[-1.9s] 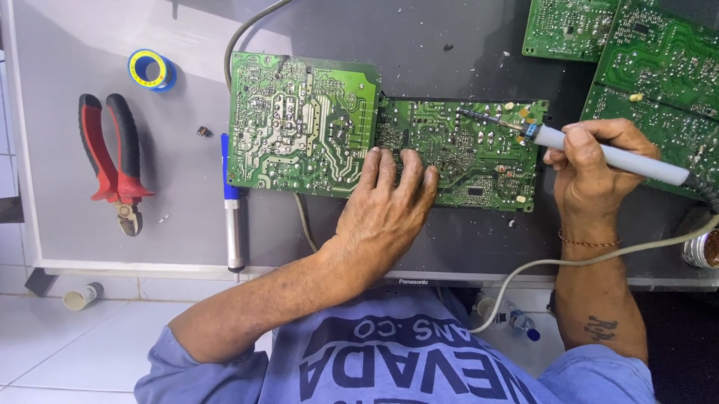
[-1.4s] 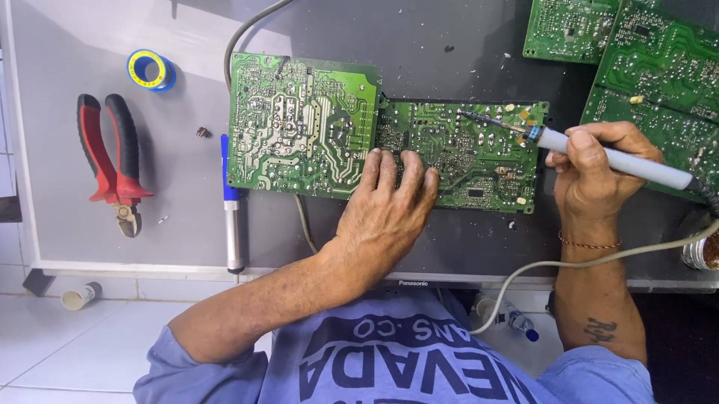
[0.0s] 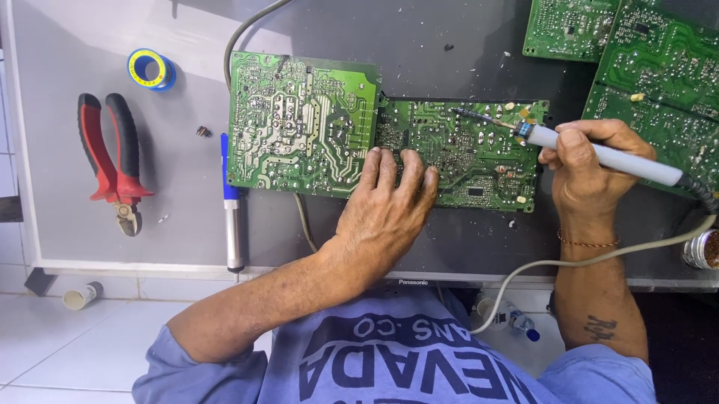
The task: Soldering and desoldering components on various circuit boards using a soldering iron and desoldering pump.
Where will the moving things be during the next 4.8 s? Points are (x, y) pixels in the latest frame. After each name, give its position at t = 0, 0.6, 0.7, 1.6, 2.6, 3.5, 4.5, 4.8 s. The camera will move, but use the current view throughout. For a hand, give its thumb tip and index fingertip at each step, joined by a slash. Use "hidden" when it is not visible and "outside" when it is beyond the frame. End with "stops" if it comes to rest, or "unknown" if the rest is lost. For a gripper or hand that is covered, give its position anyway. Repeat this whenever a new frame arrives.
grey-handled soldering iron: (573, 146) (572, 147) (572, 146) (571, 145) (572, 145) (587, 151) (581, 71) (567, 90)
left hand: (412, 199)/(429, 165) (414, 198)/(427, 165) (413, 197)/(428, 166) (413, 197)/(428, 166) (411, 198)/(428, 165) (397, 215)/(430, 171) (410, 203)/(424, 172) (415, 198)/(429, 164)
right hand: (567, 129)/(561, 129) (565, 129)/(559, 129) (566, 129)/(558, 131) (565, 130)/(560, 130) (564, 129)/(560, 129) (577, 132)/(577, 129) (601, 52)/(599, 51) (573, 73)/(572, 79)

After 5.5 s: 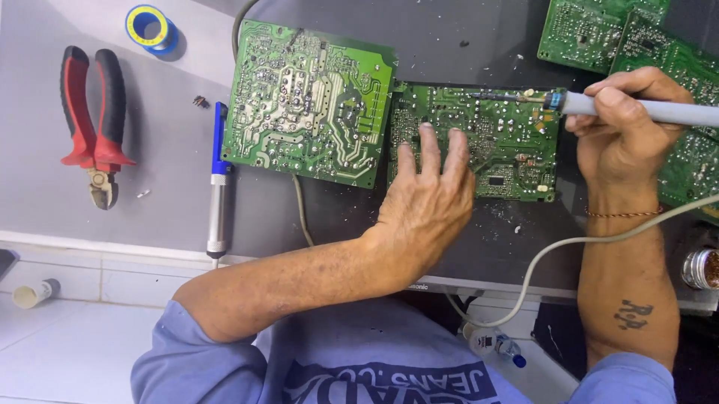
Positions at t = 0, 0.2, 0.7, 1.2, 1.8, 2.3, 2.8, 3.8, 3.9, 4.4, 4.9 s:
grey-handled soldering iron: (601, 107) (596, 108) (590, 114) (579, 118) (565, 120) (564, 121) (564, 120) (564, 119) (563, 119) (596, 113) (574, 127)
left hand: (438, 202)/(445, 172) (467, 198)/(473, 169) (454, 195)/(475, 164) (466, 201)/(475, 174) (471, 198)/(475, 178) (471, 193)/(476, 176) (472, 195)/(475, 179) (475, 191)/(475, 178) (472, 192)/(474, 177) (468, 198)/(473, 178) (472, 201)/(475, 179)
right hand: (601, 92)/(596, 89) (596, 97)/(592, 93) (587, 100)/(585, 96) (567, 104)/(562, 99) (549, 104)/(547, 103) (553, 103)/(549, 104) (551, 104)/(550, 104) (553, 102)/(551, 103) (553, 102)/(552, 103) (605, 106)/(597, 102) (557, 109)/(555, 107)

